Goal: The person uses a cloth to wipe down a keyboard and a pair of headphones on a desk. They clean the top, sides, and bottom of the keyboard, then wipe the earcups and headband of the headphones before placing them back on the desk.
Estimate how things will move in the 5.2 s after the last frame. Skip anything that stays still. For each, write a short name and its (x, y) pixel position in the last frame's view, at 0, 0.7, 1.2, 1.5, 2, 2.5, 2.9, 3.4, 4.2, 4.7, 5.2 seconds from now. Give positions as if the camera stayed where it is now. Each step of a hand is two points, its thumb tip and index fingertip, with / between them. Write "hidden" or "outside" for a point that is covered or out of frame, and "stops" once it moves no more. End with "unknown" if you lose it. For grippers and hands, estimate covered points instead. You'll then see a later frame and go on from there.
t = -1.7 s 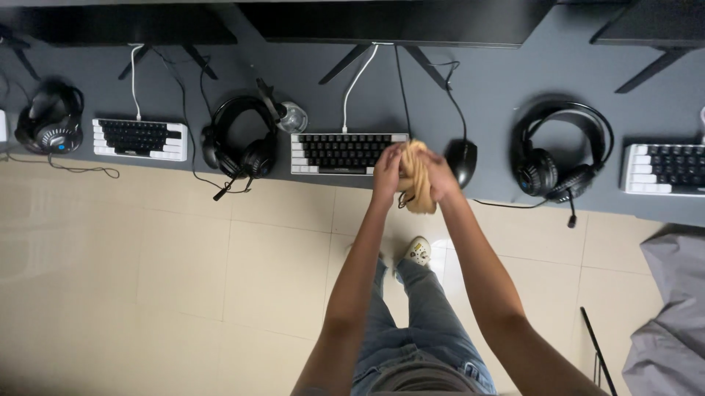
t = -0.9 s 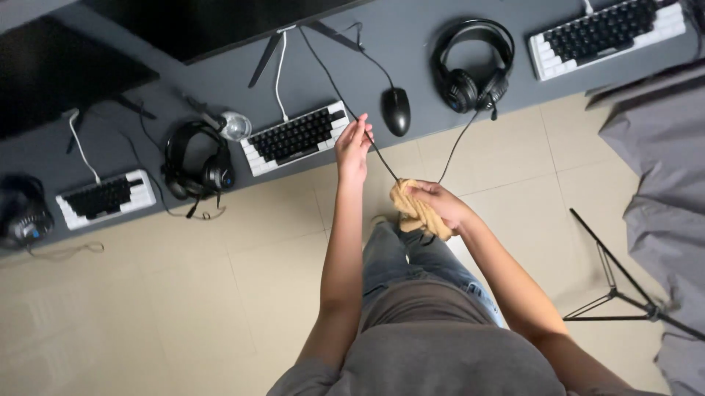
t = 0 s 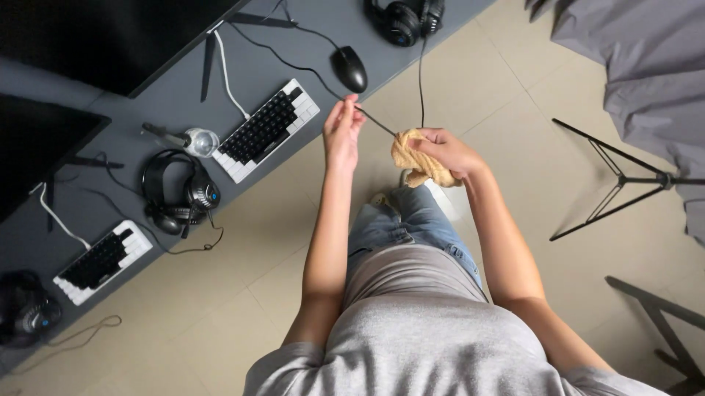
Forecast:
tan cleaning cloth: (419, 160) (437, 154) (425, 153) (444, 137) (436, 159) (433, 129) (457, 118) (435, 137) (403, 135) (397, 131) (411, 122)
black over-ear headset with cable: (404, 17) (404, 17) (404, 17) (404, 17) (404, 17) (404, 17) (404, 17) (404, 17) (404, 17) (404, 17) (381, 58)
left hand: (349, 101)/(357, 97) (404, 124)/(411, 120) (401, 116)/(404, 114) (382, 103)/(387, 102) (394, 96)/(398, 93) (406, 123)/(411, 124) (394, 135)/(397, 133) (433, 145)/(424, 150) (409, 151)/(402, 150) (406, 154)/(403, 162) (393, 72)/(390, 69)
right hand: (412, 139)/(402, 141) (440, 126)/(425, 136) (432, 126)/(418, 133) (471, 120)/(450, 113) (464, 143)/(445, 130) (451, 106)/(435, 104) (481, 96)/(471, 91) (443, 112)/(435, 112) (401, 118)/(394, 117) (396, 109)/(387, 112) (411, 95)/(407, 97)

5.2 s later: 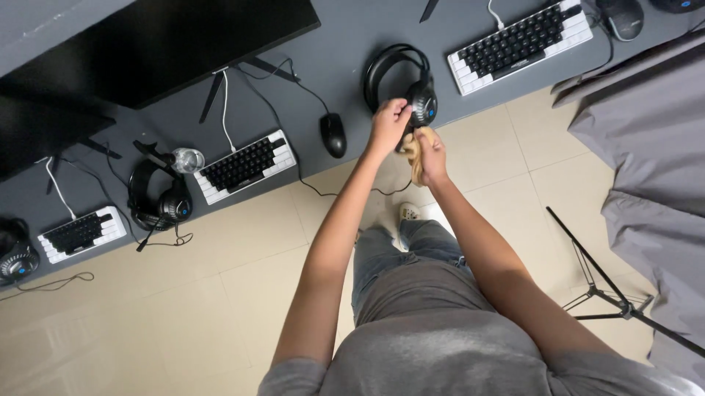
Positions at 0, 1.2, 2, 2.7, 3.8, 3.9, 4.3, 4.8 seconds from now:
tan cleaning cloth: (414, 156) (404, 87) (397, 134) (436, 126) (461, 135) (467, 129) (423, 122) (369, 131)
black over-ear headset with cable: (401, 88) (319, 86) (319, 117) (329, 185) (302, 141) (315, 137) (249, 155) (253, 143)
left hand: (408, 106)/(406, 102) (347, 64)/(401, 62) (372, 99)/(397, 103) (406, 142)/(400, 157) (343, 130)/(369, 112) (362, 128)/(374, 111) (342, 120)/(347, 102) (332, 118)/(351, 110)
right hand: (420, 131)/(416, 132) (389, 152)/(384, 128) (407, 136)/(396, 107) (448, 70)/(434, 79) (469, 82)/(448, 88) (470, 74)/(447, 92) (423, 118)/(444, 81) (351, 151)/(345, 116)

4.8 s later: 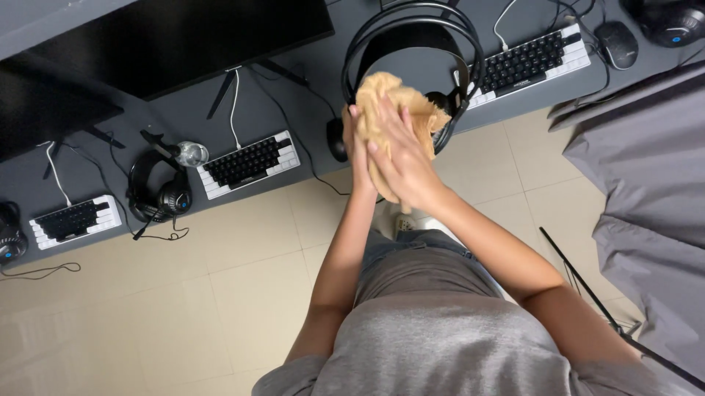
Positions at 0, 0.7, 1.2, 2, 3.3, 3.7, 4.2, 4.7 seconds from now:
tan cleaning cloth: (391, 123) (396, 129) (390, 122) (421, 166) (377, 126) (414, 168) (437, 161) (415, 124)
black over-ear headset with cable: (413, 82) (376, 93) (388, 86) (428, 110) (378, 89) (379, 91) (385, 106) (377, 100)
left hand: (351, 109)/(368, 103) (339, 121)/(335, 108) (341, 128)/(335, 103) (374, 156)/(372, 122) (320, 121)/(340, 105) (346, 123)/(355, 108) (350, 129)/(381, 120) (347, 128)/(338, 120)
right hand: (372, 142)/(368, 107) (410, 93)/(406, 94) (392, 164)/(391, 119) (377, 101)/(372, 104) (363, 174)/(370, 138) (410, 124)/(417, 107) (454, 92)/(438, 90) (435, 124)/(416, 105)

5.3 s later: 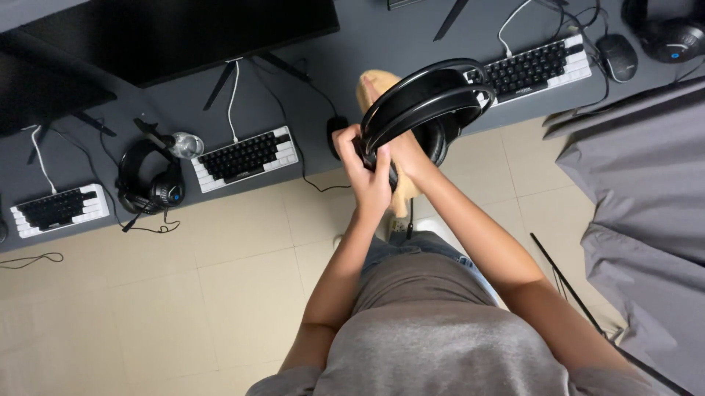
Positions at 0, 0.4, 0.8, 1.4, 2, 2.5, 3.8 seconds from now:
tan cleaning cloth: (394, 160) (393, 189) (394, 131) (411, 135) (390, 127) (450, 149) (431, 106)
black over-ear headset with cable: (421, 116) (431, 114) (400, 81) (395, 86) (421, 93) (406, 107) (413, 128)
left hand: (385, 141)/(363, 127) (387, 125)/(368, 113) (355, 99)/(348, 90) (353, 105)/(354, 104) (368, 110)/(368, 102) (382, 118)/(371, 115) (407, 150)/(394, 140)
right hand: (368, 128)/(369, 89) (392, 139)/(381, 116) (391, 147)/(395, 142) (438, 96)/(417, 97) (381, 174)/(381, 145) (481, 135)/(475, 109) (432, 124)/(428, 99)

